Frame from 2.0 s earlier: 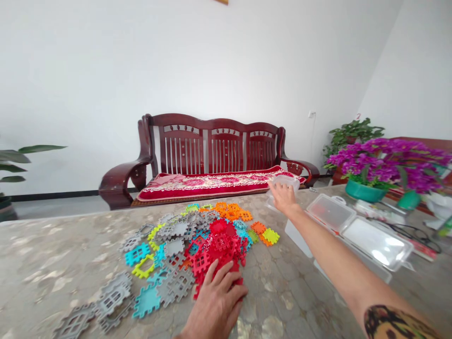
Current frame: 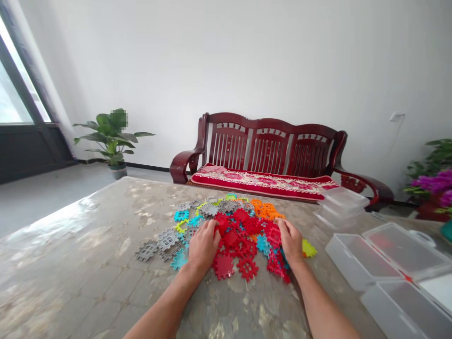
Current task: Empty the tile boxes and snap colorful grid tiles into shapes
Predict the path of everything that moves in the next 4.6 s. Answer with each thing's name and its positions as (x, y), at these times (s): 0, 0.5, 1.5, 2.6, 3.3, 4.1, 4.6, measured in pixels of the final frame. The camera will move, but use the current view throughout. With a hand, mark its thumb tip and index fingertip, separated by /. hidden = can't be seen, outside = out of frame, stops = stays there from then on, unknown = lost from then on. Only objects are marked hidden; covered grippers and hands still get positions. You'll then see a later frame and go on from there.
left hand: (216, 231)/(220, 228) (230, 213)/(227, 203) (233, 219)/(239, 210) (246, 208)/(245, 206) (270, 212)/(262, 202) (258, 229)/(258, 230) (216, 237)/(219, 225)
right hand: (281, 221)/(275, 220) (283, 222)/(278, 221) (278, 222)/(274, 223) (275, 222)/(273, 220) (276, 223)/(277, 220) (286, 222)/(280, 222) (283, 220)/(282, 213)

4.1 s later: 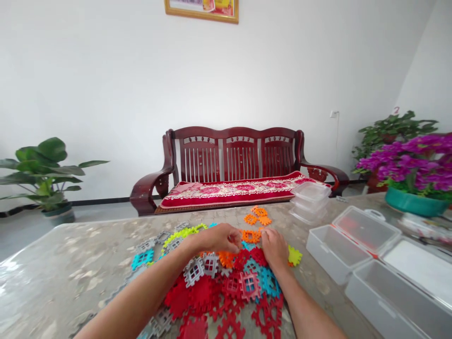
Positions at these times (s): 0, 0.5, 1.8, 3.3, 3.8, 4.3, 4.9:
pile of colorful grid tiles: (210, 269) (204, 273) (216, 278) (206, 281) (212, 277) (210, 279) (207, 291)
left hand: (235, 251)/(236, 251) (189, 276)/(192, 257) (180, 276)/(188, 261) (167, 287)/(183, 264) outside/(139, 278) (158, 297)/(154, 261) (160, 296)/(172, 259)
right hand: (266, 231)/(261, 232) (262, 229)/(260, 221) (255, 224)/(258, 233) (177, 247)/(178, 253) (189, 226)/(191, 225) unknown

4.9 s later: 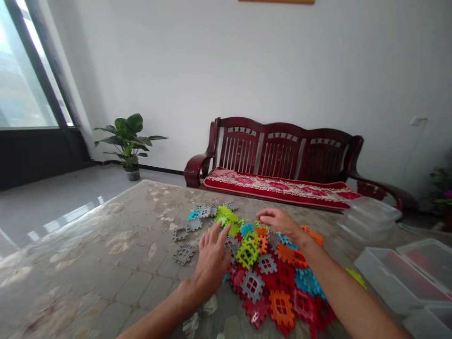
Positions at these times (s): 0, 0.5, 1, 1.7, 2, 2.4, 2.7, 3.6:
pile of colorful grid tiles: (258, 263) (258, 260) (264, 260) (264, 258) (261, 256) (252, 253) (253, 252) (245, 250)
left hand: (222, 251)/(230, 228) (263, 315)/(273, 272) (286, 297)/(284, 263) (267, 242)/(274, 228) (249, 223)/(252, 211) outside/(329, 302) (324, 318)/(314, 285) (304, 303)/(309, 283)
right hand: (261, 219)/(256, 218) (302, 231)/(302, 230) (285, 231)/(287, 238) (274, 221)/(271, 220) (296, 223)/(289, 220) (318, 253)/(312, 248) (309, 253)/(304, 250) (328, 269)/(330, 258)

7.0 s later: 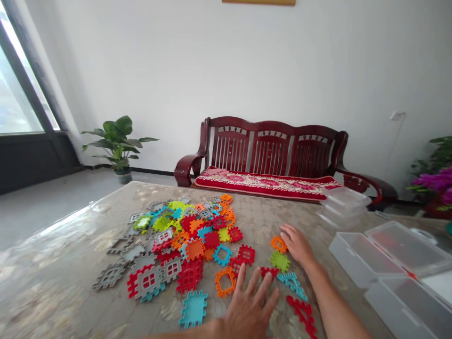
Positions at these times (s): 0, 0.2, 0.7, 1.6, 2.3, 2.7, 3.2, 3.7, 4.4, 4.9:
pile of colorful grid tiles: (184, 243) (183, 243) (171, 244) (167, 242) (162, 240) (164, 236) (162, 236) (160, 236) (164, 231) (164, 233)
left hand: (280, 334)/(282, 289) (270, 292)/(265, 257) (242, 261)/(240, 240) (324, 336)/(313, 286) (238, 247)/(238, 235) (293, 273)/(293, 248) (265, 234)/(259, 221) (243, 220)/(237, 215) (238, 209)/(235, 201) (235, 211)/(228, 206)

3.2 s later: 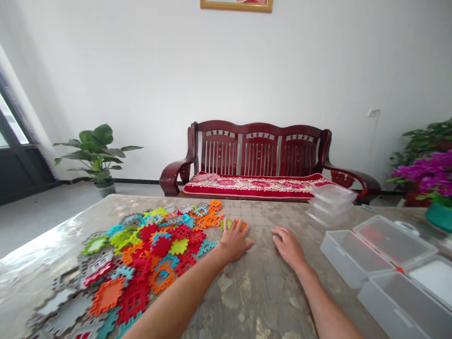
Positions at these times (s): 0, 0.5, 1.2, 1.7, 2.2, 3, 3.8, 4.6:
pile of colorful grid tiles: (140, 255) (137, 256) (143, 248) (143, 251) (145, 247) (142, 259) (140, 266) (150, 267)
left hand: (255, 241)/(249, 227) (232, 228)/(225, 223) (227, 216)/(224, 207) (223, 218)/(217, 213) (215, 208)/(208, 206) (214, 226)/(215, 217) (188, 258)/(183, 238) (159, 241)/(163, 227)

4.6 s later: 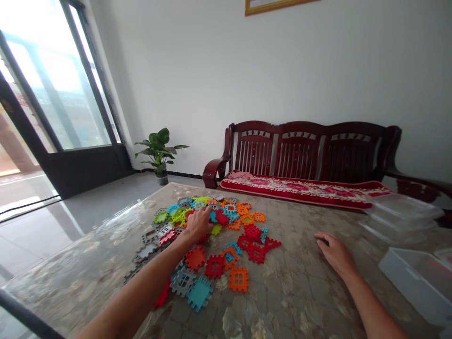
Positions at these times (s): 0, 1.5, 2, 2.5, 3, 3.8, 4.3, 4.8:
pile of colorful grid tiles: (203, 241) (211, 242) (212, 243) (224, 245) (239, 246) (268, 247) (278, 248) (277, 246)
left hand: (209, 223)/(212, 212) (184, 214)/(183, 212) (199, 219)/(200, 216) (213, 222)/(214, 219) (230, 224)/(229, 219) (261, 223)/(260, 217) (284, 250)/(284, 231) outside/(287, 293)

